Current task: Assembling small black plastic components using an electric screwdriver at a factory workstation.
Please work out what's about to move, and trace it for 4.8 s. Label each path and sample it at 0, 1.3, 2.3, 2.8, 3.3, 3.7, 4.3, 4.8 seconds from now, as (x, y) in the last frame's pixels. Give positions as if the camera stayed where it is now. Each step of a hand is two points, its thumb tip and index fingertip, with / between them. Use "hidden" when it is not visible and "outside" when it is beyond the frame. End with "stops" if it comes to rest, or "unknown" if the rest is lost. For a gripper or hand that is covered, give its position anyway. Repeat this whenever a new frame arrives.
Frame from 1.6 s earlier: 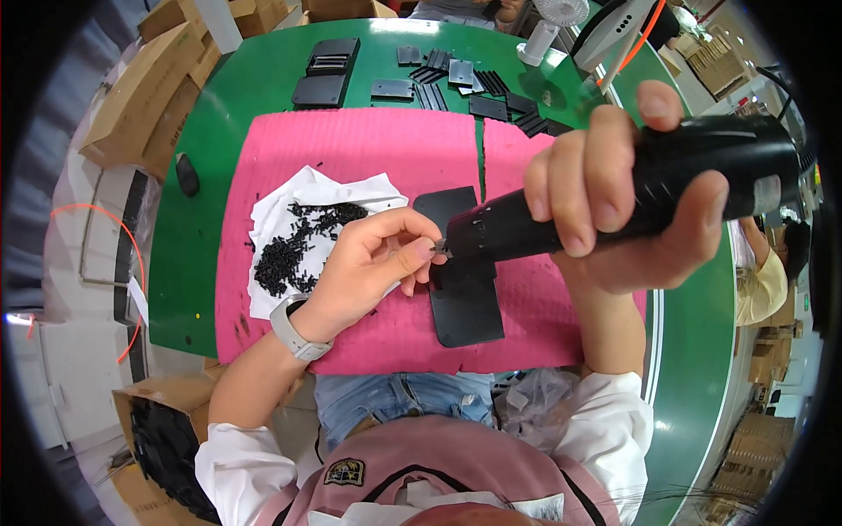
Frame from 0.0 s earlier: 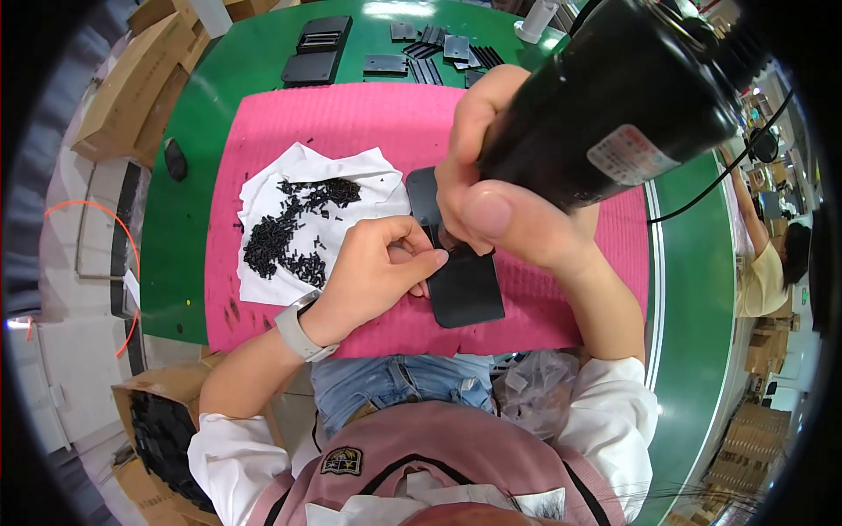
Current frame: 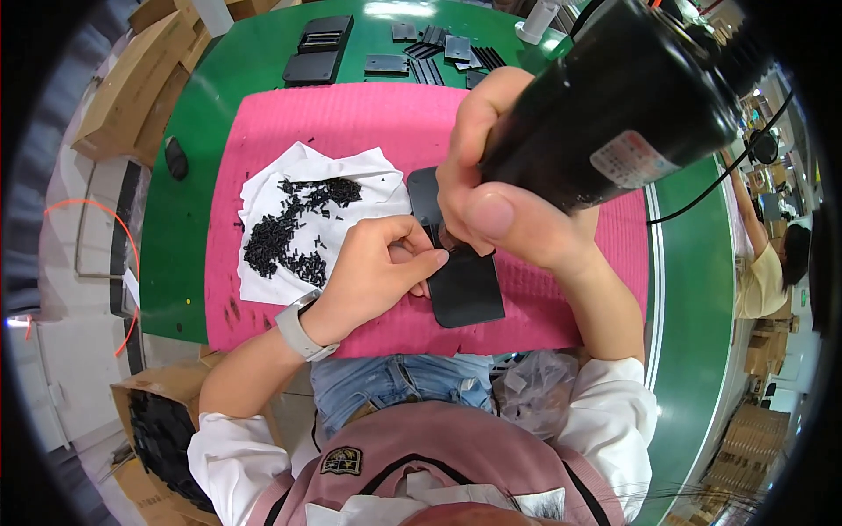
black electric screwdriver: (605, 114) (681, 195) (678, 188) (665, 172) (653, 164) (647, 174) (594, 171) (636, 176)
black hinged plastic stand: (454, 256) (466, 253) (465, 246) (464, 246) (456, 244) (451, 243) (111, 421) hidden
left hand: (443, 255)/(429, 262) (430, 239)/(437, 224) (452, 278)/(451, 224) (445, 268)/(454, 235) unknown
right hand: (514, 150)/(483, 95) (705, 186)/(655, 134) (680, 193)/(624, 132) (593, 193)/(577, 151) (569, 196)/(560, 159) (640, 195)/(604, 142) (617, 95)/(597, 116) (644, 117)/(621, 102)

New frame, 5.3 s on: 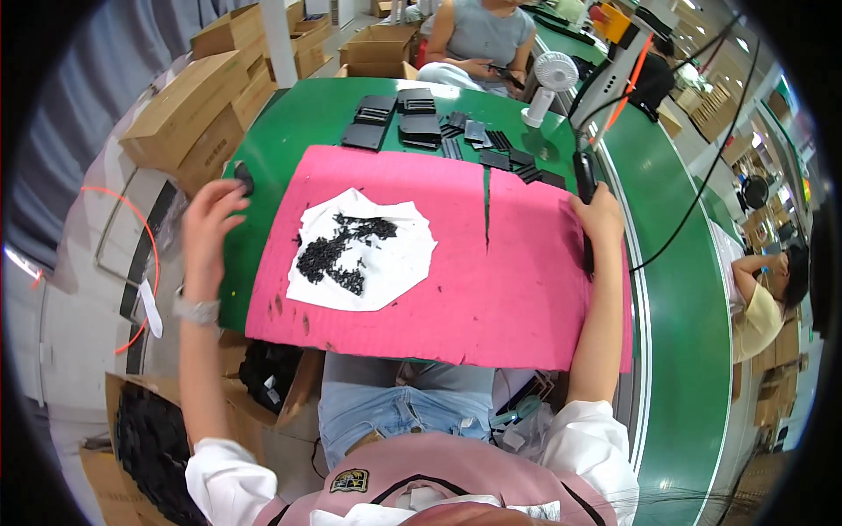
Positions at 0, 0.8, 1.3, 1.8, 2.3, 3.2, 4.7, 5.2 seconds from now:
black electric screwdriver: (587, 210) (594, 212) (594, 212) (594, 212) (594, 212) (594, 212) (588, 132) (570, 162)
black hinged plastic stand: (418, 117) (420, 120) (441, 172) (443, 181) (451, 184) (450, 249) (464, 243) (464, 243)
small black cover plate: (495, 159) (479, 150) (496, 140) (458, 169) (451, 178) (448, 243) (473, 234) (473, 234)
left hand: (227, 196)/(231, 185) (402, 121)/(393, 123) (423, 190)/(414, 185) (437, 210)/(422, 201) (444, 218)/(427, 208) (358, 201)/(355, 188) (456, 230)/(461, 228) (452, 240)/(452, 237)
right hand: (572, 195)/(595, 191) (481, 165)/(473, 140) (504, 152)/(510, 129) (471, 173)/(478, 166) (470, 174)/(462, 179) (462, 238)/(462, 228) (610, 118)/(558, 56) (597, 122)/(569, 102)

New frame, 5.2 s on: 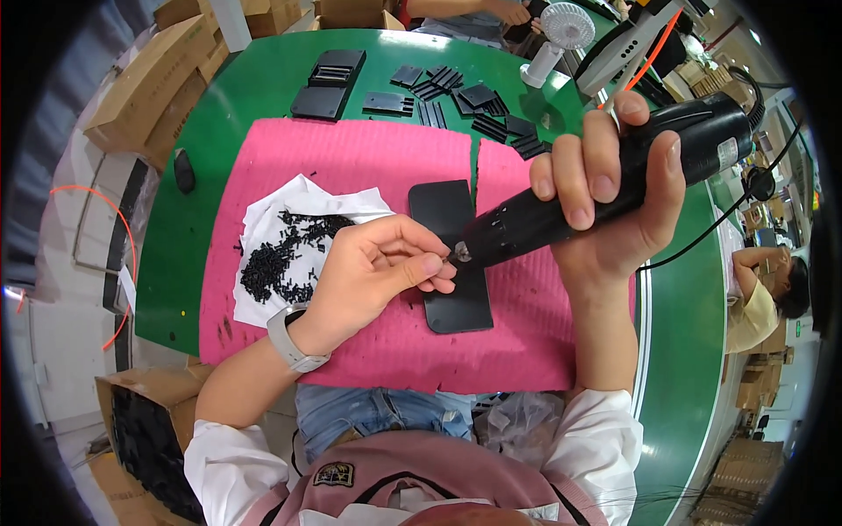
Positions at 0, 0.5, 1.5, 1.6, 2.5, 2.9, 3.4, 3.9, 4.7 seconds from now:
black electric screwdriver: (612, 178) (593, 182) (561, 166) (554, 157) (649, 188) (689, 200) (664, 180) (608, 166) (657, 232)
left hand: (435, 258)/(436, 251) (435, 271)/(430, 247) (436, 260)/(420, 244) (435, 260)/(419, 244) (377, 131)/(377, 125) (367, 116)/(366, 117) (362, 118)/(364, 129) (358, 162)/(360, 174) (429, 225)/(431, 245)
right hand: (667, 134)/(633, 95) (644, 128)/(611, 92) (498, 186)/(501, 156) (488, 194)/(494, 163) (636, 227)/(600, 150) (612, 226)/(596, 153) (592, 187)/(576, 146) (554, 172)/(537, 141) (716, 226)/(683, 164)

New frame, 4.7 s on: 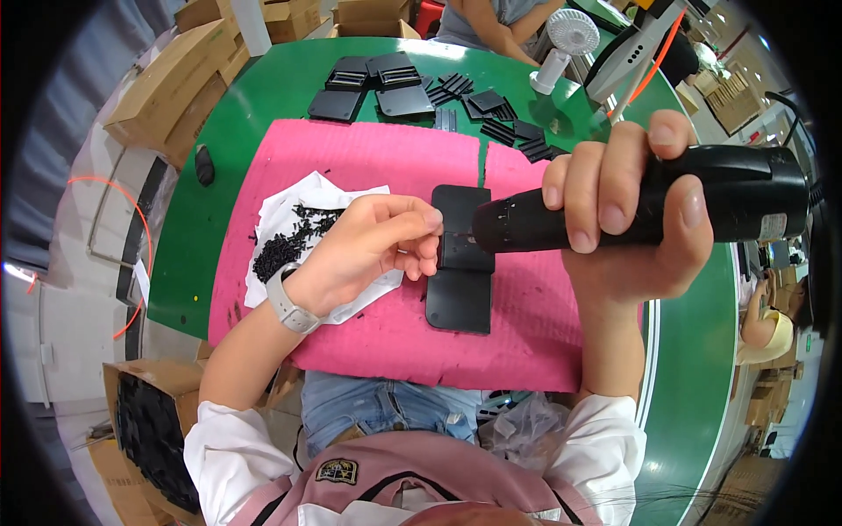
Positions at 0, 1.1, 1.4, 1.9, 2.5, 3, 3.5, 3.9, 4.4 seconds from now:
black electric screwdriver: (638, 204) (632, 211) (634, 219) (665, 244) (618, 212) (602, 196) (630, 200) (612, 184) (619, 191)
left hand: (432, 217)/(435, 237) (409, 208)/(404, 221) (333, 159)/(330, 149) (380, 175)/(380, 180) (440, 254)/(438, 254) (443, 267)/(434, 260) (449, 279)/(454, 240) (446, 271)/(450, 248) (449, 272)/(455, 250)
right hand: (699, 195)/(657, 135) (713, 215)/(682, 148) (690, 214)/(655, 145) (708, 235)/(676, 161) (672, 211)/(632, 140) (612, 136)/(577, 107) (603, 183)/(589, 154) (544, 178)/(548, 166) (542, 185)/(544, 172)

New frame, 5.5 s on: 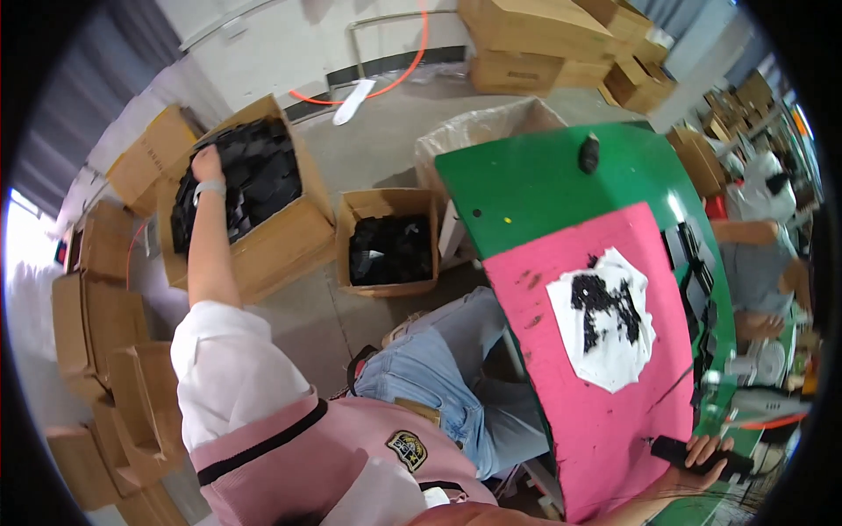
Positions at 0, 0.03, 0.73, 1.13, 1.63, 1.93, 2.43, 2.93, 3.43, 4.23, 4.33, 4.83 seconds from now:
black electric screwdriver: (701, 458) (699, 458) (688, 464) (710, 466) (710, 466) (710, 466) (710, 466) (710, 466) (685, 468) (747, 455) (751, 457) (746, 462)
black hinged plastic stand: (680, 250) (680, 250) (680, 250) (684, 230) (728, 252) (668, 390) (654, 402) (651, 411) stops
small black cover plate: hidden hidden hidden (705, 421) (701, 401) (697, 407) (663, 400) (657, 412) stops
left hand: (220, 139)/(219, 141) (211, 143)/(209, 145) (662, 213)/(652, 193) (676, 236)/(664, 215) (709, 239)/(706, 240) (658, 380)/(651, 377) (632, 403)/(634, 396) (633, 342)/(639, 331) (633, 309)/(632, 303) (683, 352)/(670, 364) (688, 377)/(676, 387) (671, 400)/(663, 404)
right hand: (726, 462)/(724, 447) (723, 461)/(721, 446) (691, 441)/(697, 452) (709, 426)/(733, 423) (696, 410)/(701, 397) (699, 408)/(700, 397) (667, 395)/(670, 388) (700, 415)/(705, 419) (703, 448)/(696, 466) (774, 437)/(778, 393) unknown

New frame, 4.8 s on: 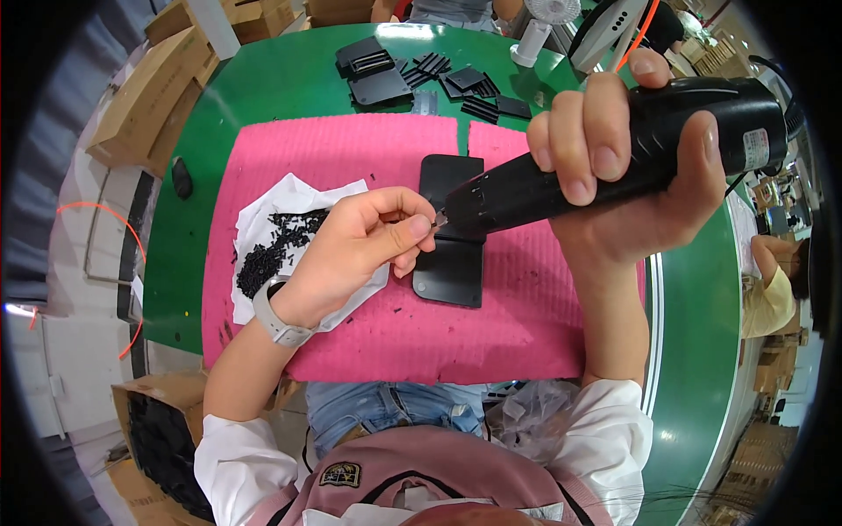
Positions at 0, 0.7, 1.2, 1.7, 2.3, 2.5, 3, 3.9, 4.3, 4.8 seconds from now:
black electric screwdriver: (618, 151) (606, 177) (596, 146) (556, 127) (522, 110) (568, 122) (669, 154) (625, 184) (612, 167) (607, 139)
left hand: (426, 217)/(433, 226) (410, 202)/(422, 227) (405, 188)/(409, 195) (437, 220)/(427, 206) (435, 226)/(425, 215) (433, 226)/(419, 220) (380, 180)/(405, 190) (431, 236)/(431, 236) (454, 270)/(445, 217) (441, 271)/(442, 215)
right hand: (734, 143)/(656, 66) (714, 172)/(633, 75) (658, 106)/(578, 50) (492, 111)/(480, 86) (425, 132)/(444, 126) (467, 139)/(474, 111) (701, 156)/(628, 88) (705, 162)/(649, 90) (661, 111)/(607, 72) (581, 104)/(553, 88)

